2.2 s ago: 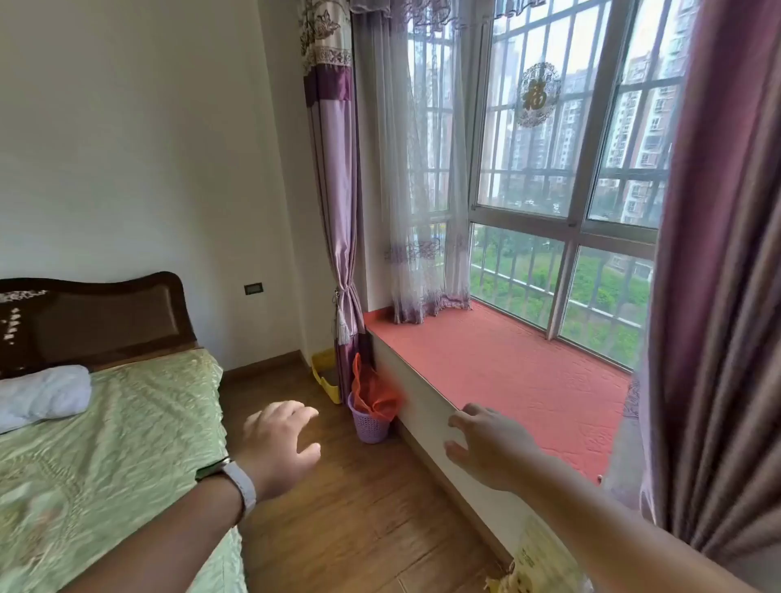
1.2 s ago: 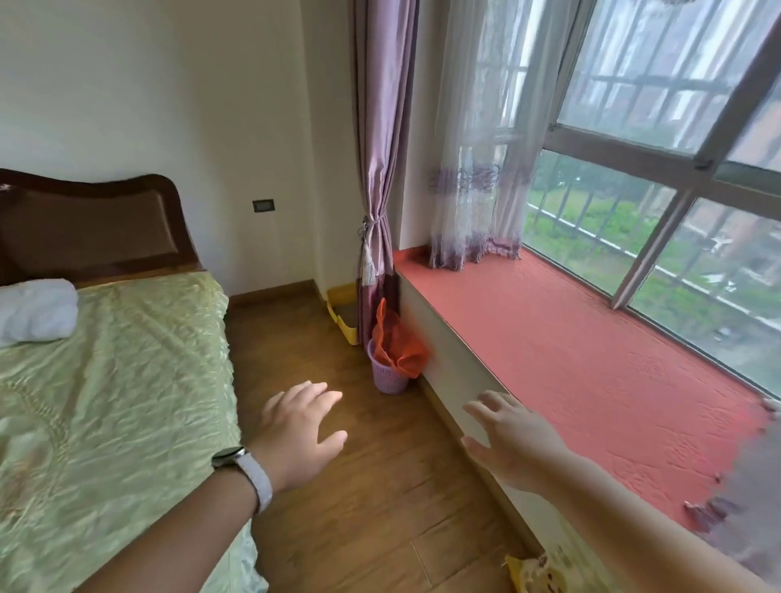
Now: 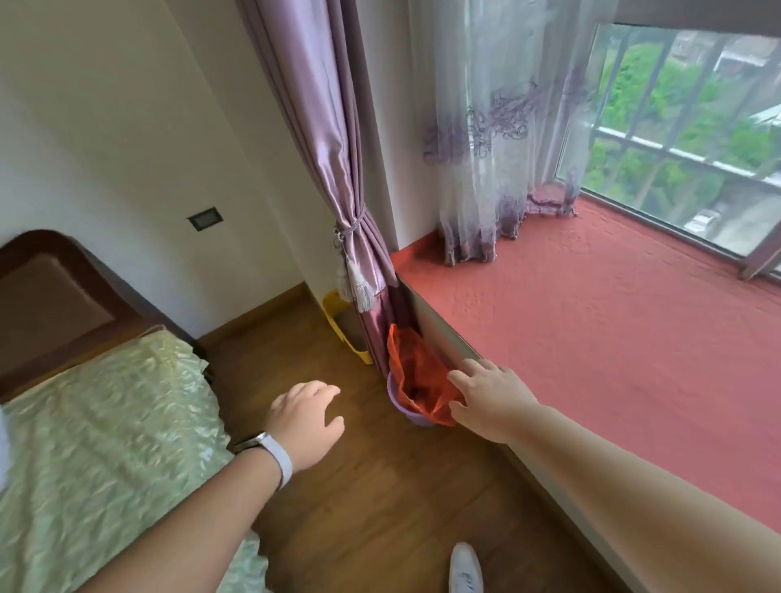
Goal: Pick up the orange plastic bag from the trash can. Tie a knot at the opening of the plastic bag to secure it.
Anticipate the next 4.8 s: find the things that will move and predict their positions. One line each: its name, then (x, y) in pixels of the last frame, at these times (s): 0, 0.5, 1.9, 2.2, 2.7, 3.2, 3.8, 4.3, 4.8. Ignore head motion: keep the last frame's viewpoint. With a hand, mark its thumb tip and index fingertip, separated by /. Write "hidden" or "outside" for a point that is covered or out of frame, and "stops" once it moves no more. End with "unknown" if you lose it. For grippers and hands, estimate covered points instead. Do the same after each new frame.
orange plastic bag: (422, 377) (422, 377) (423, 375) (424, 380) (424, 371) (418, 350) (416, 294) (445, 253) (463, 257)
left hand: (342, 412)/(340, 386) (356, 332)/(360, 320) (396, 336)/(387, 335) (396, 340)/(392, 346) (404, 329)/(404, 334) (397, 303)/(397, 308) (406, 212)/(408, 214) (442, 146)/(444, 155) (481, 114)/(482, 150)
right hand: (448, 400)/(452, 385) (433, 341)/(442, 335) (430, 392)/(440, 396) (431, 402)/(442, 410) (428, 374)/(426, 374) (440, 332)/(438, 334) (451, 235)/(447, 241) (459, 115)/(453, 127) (453, 116)/(451, 121)

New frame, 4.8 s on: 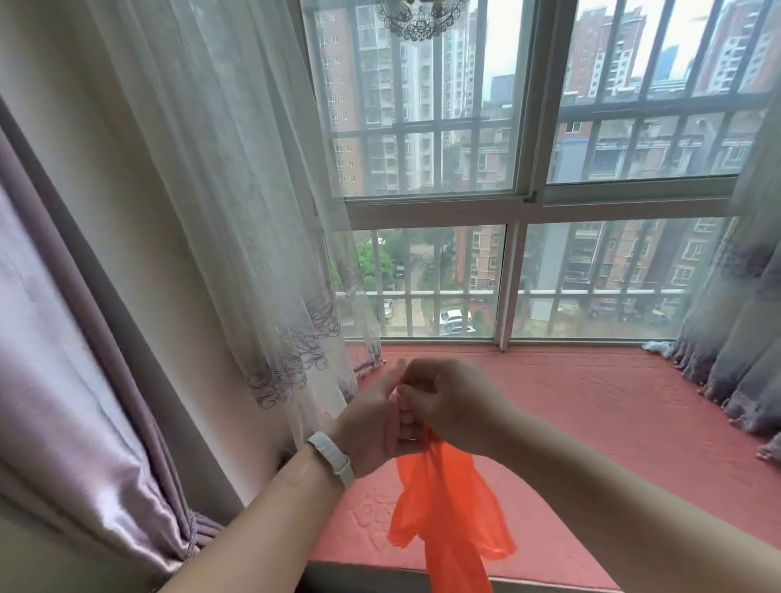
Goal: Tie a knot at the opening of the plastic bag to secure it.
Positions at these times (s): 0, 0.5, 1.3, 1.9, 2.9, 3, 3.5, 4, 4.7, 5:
orange plastic bag: (451, 514) (402, 491) (400, 496) (393, 481) (383, 501) (391, 498) (378, 488) (366, 483) (380, 493) (391, 471)
left hand: (416, 369)/(445, 405) (400, 384)/(405, 394) (361, 382)/(371, 396) (380, 381)/(392, 389) (346, 386)/(356, 394) (348, 386)/(358, 392) (365, 371)/(377, 379) (354, 390)/(367, 392) (316, 378)/(314, 369) (316, 372)/(302, 364)
right hand: (402, 389)/(402, 394) (421, 424)/(418, 412) (377, 423)/(373, 438) (363, 341)/(368, 354) (358, 356)/(355, 414) (369, 365)/(368, 394) (377, 404)/(392, 390) (389, 364)/(388, 368) (423, 352)/(418, 351) (453, 348)/(451, 349)

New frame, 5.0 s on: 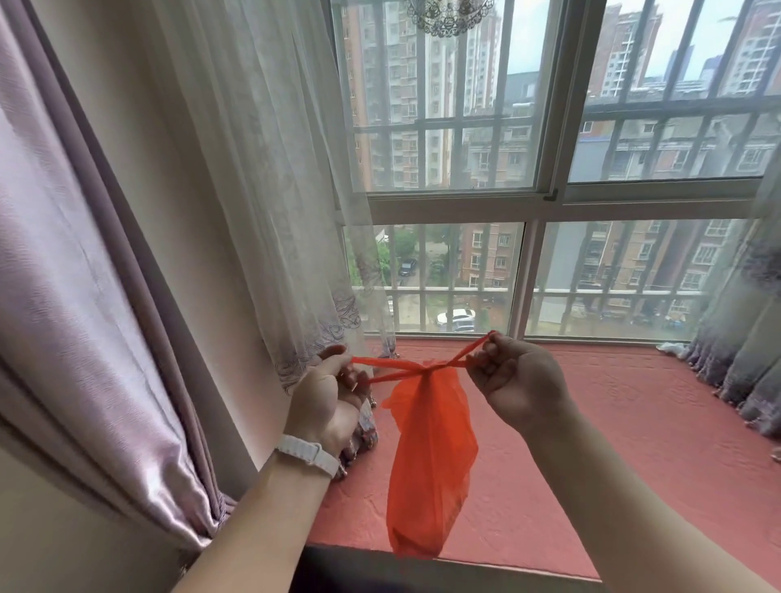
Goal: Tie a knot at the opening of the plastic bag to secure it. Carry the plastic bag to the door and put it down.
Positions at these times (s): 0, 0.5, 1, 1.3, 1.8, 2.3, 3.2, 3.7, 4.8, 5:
orange plastic bag: (431, 452) (444, 465) (451, 525) (435, 529) (394, 559) outside hidden hidden hidden hidden
left hand: (356, 357)/(345, 349) (291, 403)/(277, 401) (352, 383)/(350, 373) (413, 385)/(421, 374) (426, 407)/(429, 388) (549, 486)/(569, 466) unknown
right hand: (489, 338)/(488, 337) (596, 389)/(608, 387) (510, 367)/(509, 371) (406, 407)/(405, 409) (427, 414)/(428, 427) (524, 535)/(527, 507) unknown

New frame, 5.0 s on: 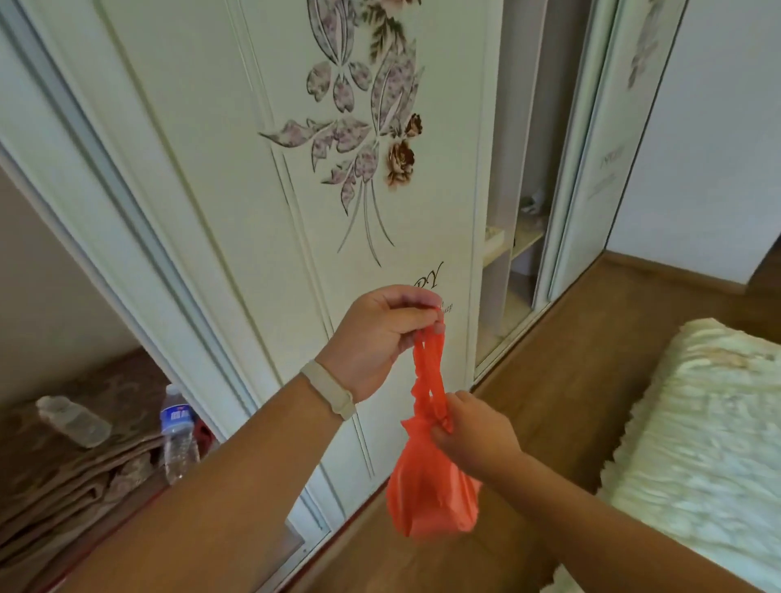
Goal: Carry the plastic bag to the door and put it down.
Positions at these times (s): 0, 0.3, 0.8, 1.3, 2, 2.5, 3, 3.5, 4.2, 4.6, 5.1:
orange plastic bag: (431, 483) (437, 377) (459, 286) (540, 260) (660, 213) (675, 184) (702, 169) (749, 154) outside outside outside
left hand: (430, 316)/(441, 304) (454, 254)/(462, 244) (498, 193)/(502, 187) (589, 191)/(593, 181) (691, 156)/(696, 151) (735, 122)/(746, 119) (749, 118)/(754, 118) outside outside outside outside
right hand: (413, 415)/(428, 412) (439, 348)/(447, 347) (481, 283)/(490, 280) (556, 263)/(563, 267) (658, 222)/(661, 224) (699, 192)/(699, 197) (718, 174)/(717, 181) (754, 165)/(756, 165) outside outside outside

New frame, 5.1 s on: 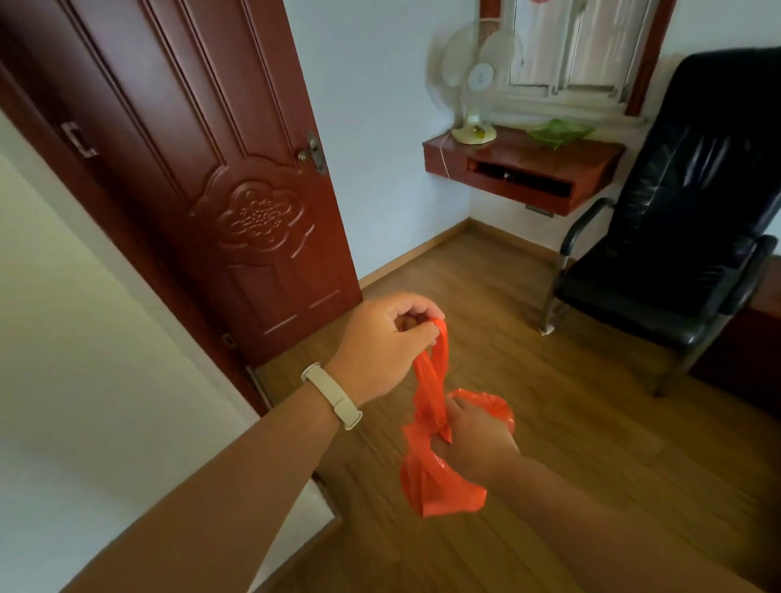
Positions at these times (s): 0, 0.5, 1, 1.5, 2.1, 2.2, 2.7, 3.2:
orange plastic bag: (439, 465) (424, 352) (361, 304) (322, 299) (316, 316) (319, 324) (325, 367) (325, 396)
left hand: (434, 326)/(444, 320) (410, 253)/(415, 246) (351, 236)/(354, 226) (308, 252)/(311, 246) (302, 296)/(303, 291) (306, 311)/(306, 306) (311, 367)/(309, 364) (311, 418)/(313, 412)
right hand: (430, 430)/(437, 414) (422, 346)/(424, 339) (363, 307)/(366, 306) (327, 311)/(328, 311) (323, 347)/(328, 348) (322, 356)/(328, 358) (340, 381)/(337, 380) (334, 373)/(327, 373)

